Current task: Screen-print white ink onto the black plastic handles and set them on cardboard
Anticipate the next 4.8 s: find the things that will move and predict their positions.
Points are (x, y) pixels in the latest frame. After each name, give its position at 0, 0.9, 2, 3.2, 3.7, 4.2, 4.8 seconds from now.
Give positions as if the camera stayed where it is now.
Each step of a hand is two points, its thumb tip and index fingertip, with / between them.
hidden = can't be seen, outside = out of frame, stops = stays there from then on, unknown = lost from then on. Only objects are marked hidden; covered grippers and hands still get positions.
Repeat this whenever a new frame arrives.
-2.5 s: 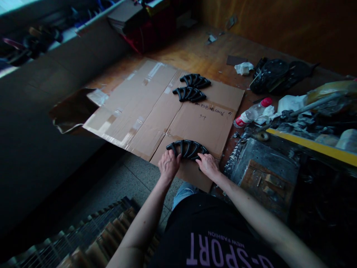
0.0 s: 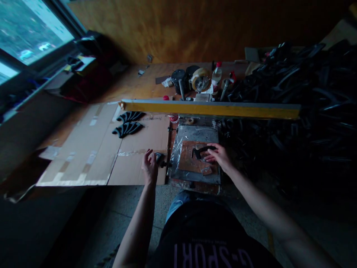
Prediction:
screen-printing frame: (208, 111) (202, 153) (201, 152) (231, 105) (231, 105) (215, 129) (200, 152)
ink-covered squeegee: (201, 104) (201, 104) (192, 140) hidden hidden (198, 128) (198, 153)
black plastic handle: (201, 152) hidden hidden hidden (144, 159) stops
left hand: (154, 154)/(153, 150) (162, 146)/(170, 145) (173, 156)/(173, 150) unknown

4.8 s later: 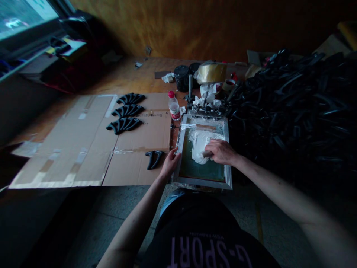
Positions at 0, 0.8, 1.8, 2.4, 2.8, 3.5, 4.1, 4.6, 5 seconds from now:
screen-printing frame: (204, 151) (223, 128) (235, 106) (235, 106) (207, 153) (203, 150) (209, 150) (228, 107) (228, 107)
ink-covered squeegee: (209, 152) (215, 98) (215, 98) (215, 98) (215, 98) (208, 152) (210, 92) stops
black plastic handle: hidden (205, 152) hidden hidden (148, 161) stops
black plastic handle: hidden hidden hidden (204, 153) hidden hidden hidden (204, 148) (147, 159)
left hand: (180, 153)/(178, 149) (167, 114)/(177, 113) unknown
right hand: (212, 156)/(207, 158) (230, 129)/(231, 133) (243, 152)/(242, 148) (210, 155)/(201, 151) (233, 136)/(231, 130) (211, 156)/(207, 158) (227, 117)/(227, 111) (205, 154)/(206, 155) (229, 147)/(228, 146)

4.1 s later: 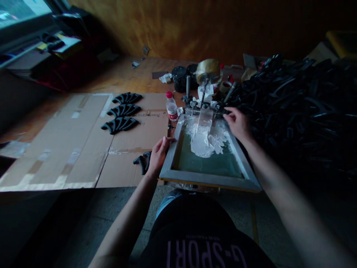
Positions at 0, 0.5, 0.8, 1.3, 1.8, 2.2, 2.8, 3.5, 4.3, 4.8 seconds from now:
screen-printing frame: (206, 150) (225, 109) (225, 109) (225, 109) (209, 148) (201, 151) (201, 152) (236, 103) (231, 104) (231, 104)
ink-covered squeegee: (205, 121) (205, 121) (205, 121) (205, 121) (205, 121) (201, 132) (202, 160) hidden hidden hidden
black plastic handle: hidden (201, 148) (144, 159) (138, 165) stops
black plastic handle: hidden hidden (230, 139) (213, 144) hidden hidden hidden (201, 152) (161, 163) (130, 171)
black plastic handle: hidden hidden hidden hidden hidden hidden hidden hidden (235, 178) (204, 152)
left hand: (168, 138)/(175, 139) (192, 146)/(196, 149) (148, 158)/(152, 164) (149, 148)/(147, 156) (165, 134)/(175, 136) (178, 157)/(174, 148) (177, 155)/(175, 150) (164, 108)/(175, 107) unknown
right hand: (224, 118)/(224, 112) (202, 155)/(203, 155) (225, 148)/(225, 146) (219, 146)/(215, 141) (223, 145)/(220, 145) (204, 137)/(203, 130) (205, 158)/(200, 159) (210, 150)/(213, 149) (239, 173)/(231, 171) (205, 152)/(203, 147)

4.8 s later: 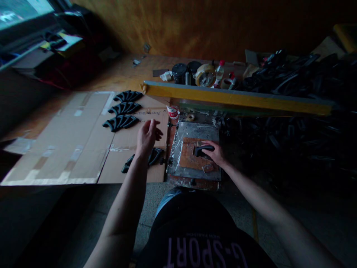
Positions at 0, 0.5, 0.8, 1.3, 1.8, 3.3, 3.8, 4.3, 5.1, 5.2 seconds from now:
screen-printing frame: (231, 100) (204, 149) (200, 148) (200, 149) (206, 147) (214, 105) stops
ink-covered squeegee: hidden (204, 121) (200, 133) (199, 153) (206, 106) stops
black plastic handle: (160, 155) (160, 155) (160, 155) (160, 155) hidden (146, 152) (143, 149) (130, 136) stops
black plastic handle: (153, 156) (153, 156) (153, 156) (153, 156) hidden (137, 154) (134, 149) (122, 135) (125, 137) (125, 137)
black plastic handle: (146, 158) (146, 158) (146, 158) (146, 158) hidden (129, 156) (126, 150) (115, 134) (119, 138) (119, 138)
black plastic handle: (136, 161) (136, 161) (136, 161) (136, 161) hidden (118, 159) (115, 151) (107, 135) (113, 139) (113, 139)
black plastic handle: (127, 167) (127, 167) (127, 167) (127, 167) hidden (111, 163) (108, 155) (99, 139) (105, 142) (105, 142)
black plastic handle: (203, 150) hidden hidden hidden hidden hidden (131, 146) (131, 146) (159, 153) (159, 156)
left hand: (153, 120)/(159, 124) (168, 145)/(173, 144) (176, 156)/(173, 149) (176, 155)/(175, 151) (162, 136)/(173, 139) unknown
right hand: (204, 150)/(202, 144) (228, 137)/(222, 134) (200, 136)/(200, 132) (205, 153)/(199, 153) (226, 109)/(226, 104) (142, 161)/(146, 157) (141, 160)/(144, 154) (144, 150)/(143, 144) (246, 171)/(243, 167) (241, 163)/(241, 158)

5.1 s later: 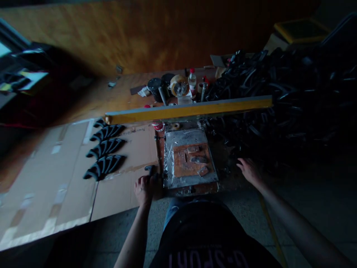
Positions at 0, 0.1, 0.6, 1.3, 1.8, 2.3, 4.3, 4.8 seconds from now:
screen-printing frame: (190, 111) (190, 111) (190, 111) (192, 155) (192, 156) (193, 145) (191, 157) (189, 156)
ink-covered squeegee: (185, 100) (185, 103) (185, 117) (186, 138) (190, 157) (185, 120) (185, 120) (193, 160)
black plastic handle: hidden (232, 152) (190, 155) hidden hidden hidden (143, 176) (143, 176)
left hand: (152, 178)/(149, 177) (152, 179)/(148, 177) (148, 145)/(150, 142) (170, 165)/(165, 157) (169, 165)/(165, 158) (141, 144)/(157, 143) (163, 160)/(163, 154) (169, 164)/(165, 158)
right hand: (238, 164)/(236, 161) (232, 158)/(231, 153) (196, 157)/(187, 154) (187, 141)/(186, 137) (194, 159)/(191, 161) (206, 115)/(205, 112) (214, 132)/(211, 129) (198, 159)/(194, 163)

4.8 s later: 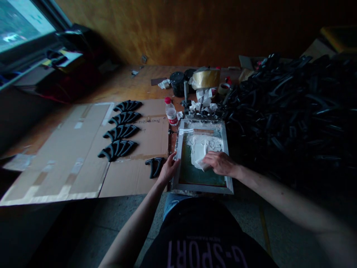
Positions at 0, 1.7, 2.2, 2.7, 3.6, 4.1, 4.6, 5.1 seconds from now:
screen-printing frame: (202, 156) (229, 110) (229, 110) (210, 157) (203, 156) (216, 136) (214, 106) (214, 106)
ink-covered squeegee: (205, 162) hidden hidden (205, 124) (204, 165) (208, 113) hidden hidden
black plastic handle: hidden hidden (212, 155) hidden hidden (206, 157) (188, 166) (138, 175)
right hand: (210, 161)/(206, 164) (237, 145)/(235, 143) (218, 153)/(212, 150) (231, 140)/(227, 138) (205, 163)/(203, 163) (229, 127)/(229, 129) (201, 165)/(200, 165) (245, 156)/(242, 156)

